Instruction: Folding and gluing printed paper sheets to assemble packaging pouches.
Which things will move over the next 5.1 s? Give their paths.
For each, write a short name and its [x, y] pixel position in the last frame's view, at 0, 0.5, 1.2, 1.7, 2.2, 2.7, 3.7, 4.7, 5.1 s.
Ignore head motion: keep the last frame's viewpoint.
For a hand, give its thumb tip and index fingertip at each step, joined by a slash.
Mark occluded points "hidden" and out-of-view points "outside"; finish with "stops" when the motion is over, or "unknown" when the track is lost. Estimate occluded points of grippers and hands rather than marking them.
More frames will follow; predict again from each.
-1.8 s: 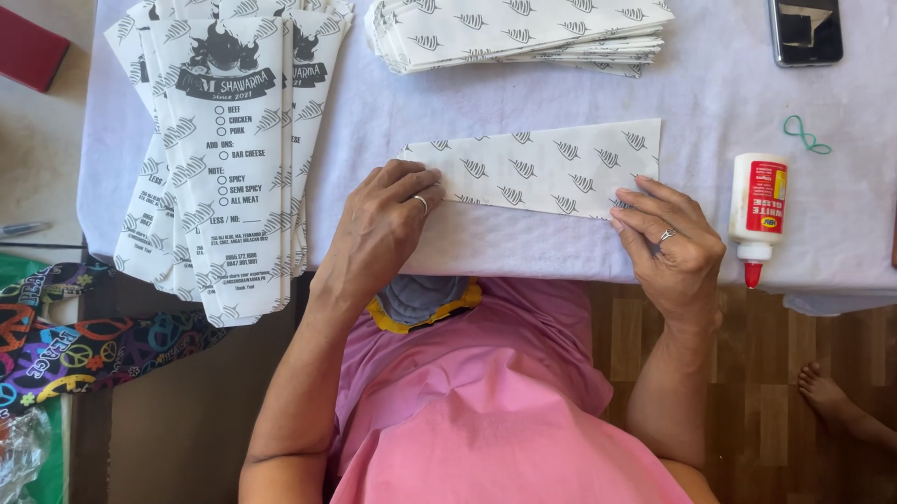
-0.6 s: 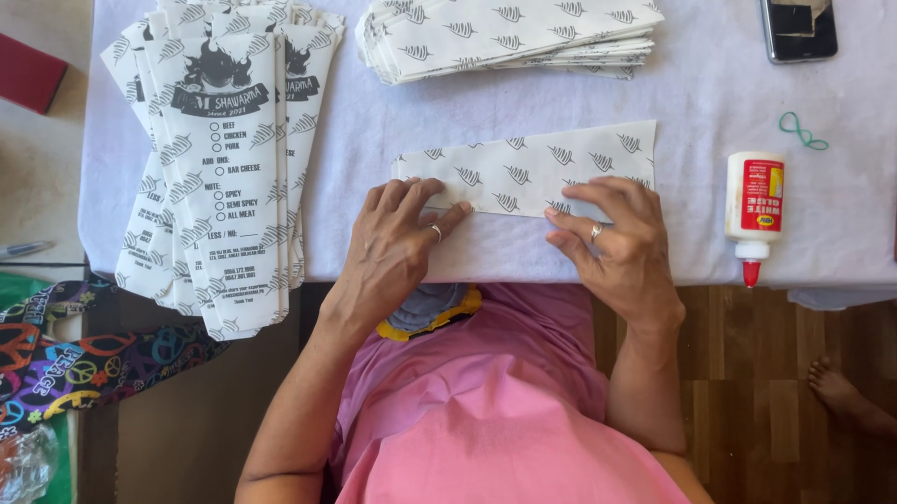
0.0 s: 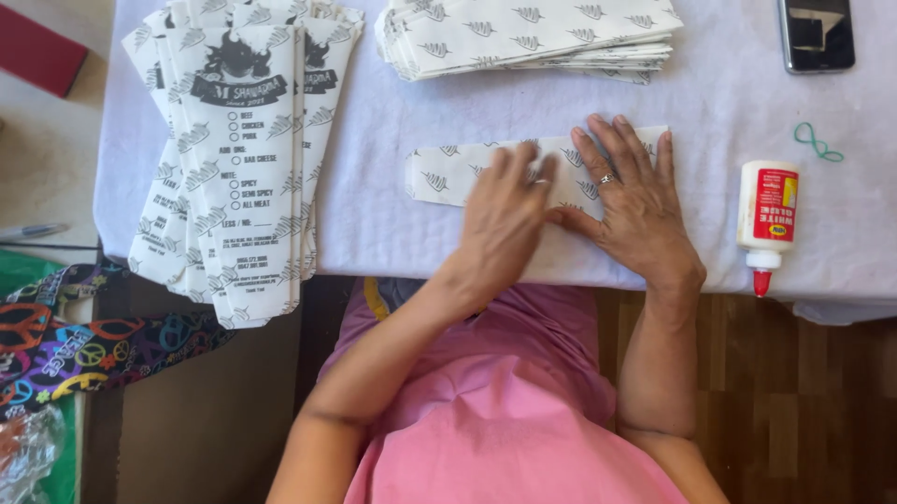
white glue bottle with red cap: [768, 214] [768, 214] [768, 214] [768, 214] [768, 214] [764, 210] [679, 226] [622, 222] [504, 211]
printed white paper pouch: [540, 171] [539, 177] [544, 177] [441, 209] [245, 156] [241, 179] stops
printed white paper pouch: [533, 28] [533, 28] [533, 28] [533, 28] [555, 71] [540, 179] [569, 182] [558, 181] [560, 167]
left hand: [556, 203]/[550, 161] [436, 190]/[398, 147] [554, 283]/[539, 196] [378, 228]/[362, 210] [222, 177]/[212, 177] [489, 215]/[496, 185] [486, 182]/[472, 188] [480, 169]/[470, 176] [477, 160]/[475, 168]
right hand: [550, 216]/[576, 132] [553, 218]/[601, 123] [602, 284]/[650, 201] [615, 115]/[627, 73] [572, 81]/[568, 80] [744, 225]/[806, 204] [647, 228]/[697, 221] [586, 233]/[646, 212] [473, 235]/[523, 208]

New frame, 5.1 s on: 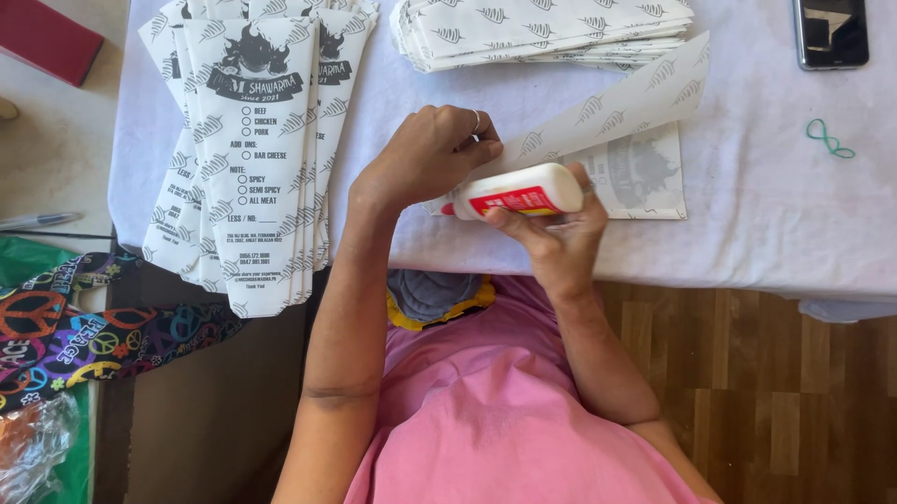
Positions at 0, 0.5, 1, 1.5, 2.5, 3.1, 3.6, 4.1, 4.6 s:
white glue bottle with red cap: [519, 195] [807, 209] [800, 215] [800, 215] [800, 215] [821, 212] [675, 205] [827, 229] [704, 208]
printed white paper pouch: [575, 151] [563, 171] [585, 169] [573, 165] [258, 133] [265, 148] stops
printed white paper pouch: [544, 17] [544, 17] [544, 17] [544, 17] [565, 161] [567, 168] [578, 169] stops
left hand: [490, 145]/[488, 154] [500, 247]/[515, 204] [505, 248]/[516, 204] [516, 280]/[517, 203] [317, 169]/[311, 167] [509, 201]/[509, 189] [497, 170]/[491, 177] [502, 161]/[485, 167] [495, 152]/[484, 163]
right hand: [485, 220]/[536, 192] [827, 208]/[824, 186] [516, 282]/[541, 196] [681, 219]/[710, 190] [564, 210]/[568, 185] [790, 224]/[834, 214] [638, 222]/[700, 197] [805, 227]/[873, 213] [680, 218]/[716, 208]

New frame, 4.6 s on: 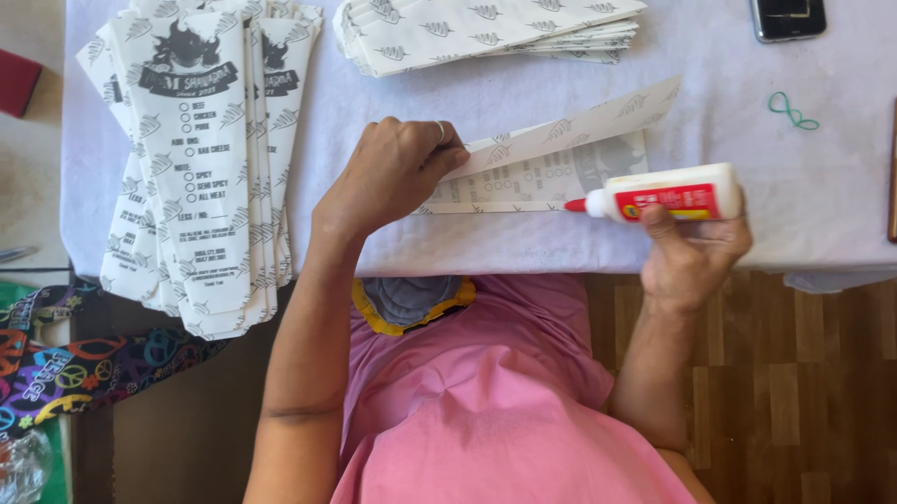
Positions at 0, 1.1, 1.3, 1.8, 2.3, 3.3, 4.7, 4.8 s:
white glue bottle with red cap: [667, 196] [765, 200] [769, 203] [769, 203] [769, 203] [773, 196] [723, 201] [764, 203]
printed white paper pouch: [540, 160] [518, 168] [520, 168] [521, 164] [469, 251] [224, 165] stops
printed white paper pouch: [493, 21] [493, 21] [493, 21] [493, 21] [493, 21] [526, 162] [545, 166] [544, 165]
left hand: [457, 153]/[447, 164] [467, 239]/[478, 201] [472, 246]/[482, 201] [464, 247]/[483, 199] [402, 278]/[422, 279] [457, 203]/[451, 175] [473, 166]/[457, 171] [471, 164]/[459, 171]
right hand: [649, 206]/[685, 194] [793, 186]/[830, 159] [788, 196]/[817, 162] [594, 254]/[652, 185] [583, 114]/[601, 64] [743, 200]/[785, 168] [708, 210]/[768, 204] [748, 208]/[813, 211]

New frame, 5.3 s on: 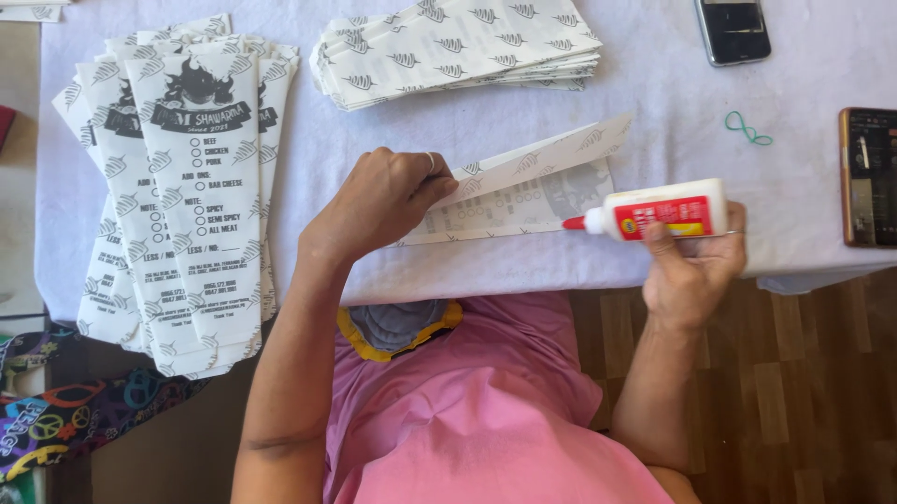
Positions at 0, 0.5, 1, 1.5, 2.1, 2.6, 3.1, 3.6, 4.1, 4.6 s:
white glue bottle with red cap: [657, 214] [484, 224] [665, 190] [700, 206] stops
printed white paper pouch: [516, 185] [499, 173] [491, 195] [494, 190] [494, 192] [495, 188] [491, 194] [489, 196] [487, 196] [365, 204]
left hand: [446, 183]/[435, 197] [444, 169]/[440, 180] [461, 258]/[470, 208] [463, 274]/[479, 232] [459, 237]/[463, 236] [447, 250]/[461, 235] [414, 259]/[398, 252] [500, 297]/[488, 230] [496, 296]/[486, 233] [286, 253]/[293, 253]
right hand: [650, 223]/[698, 210] [476, 239]/[517, 212] [689, 194]/[718, 171] [551, 232]/[548, 206] [534, 228]/[532, 225] [509, 277]/[520, 214] [570, 264]/[603, 215] [518, 259]/[541, 189] [560, 185]/[586, 121] [519, 128]/[521, 91]

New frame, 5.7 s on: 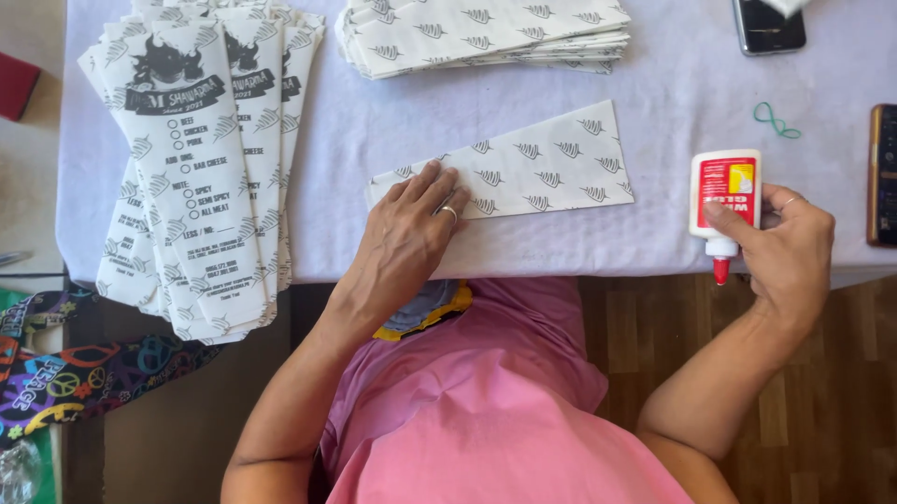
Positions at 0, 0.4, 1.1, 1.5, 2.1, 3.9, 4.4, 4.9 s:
white glue bottle with red cap: [725, 202] [771, 202] [753, 204] [673, 198] [482, 202] [725, 192] [725, 192] hidden
printed white paper pouch: [507, 169] [520, 171] [528, 172] [522, 169] [511, 154] [487, 209] [222, 168] [180, 185]
printed white paper pouch: [788, 6] [788, 6] [788, 6] [788, 6] [788, 6] hidden hidden [462, 126]
left hand: [460, 212]/[464, 189] [448, 182]/[447, 195] [450, 178]/[438, 184] [444, 165]/[440, 177] [438, 153]/[439, 167] [410, 266]/[418, 242] [192, 209]/[169, 198] [464, 243]/[431, 183]
right hand: [709, 204]/[739, 190] [769, 208]/[797, 190] [744, 200]/[788, 192] [665, 203]/[700, 193] [472, 220]/[508, 193] unknown

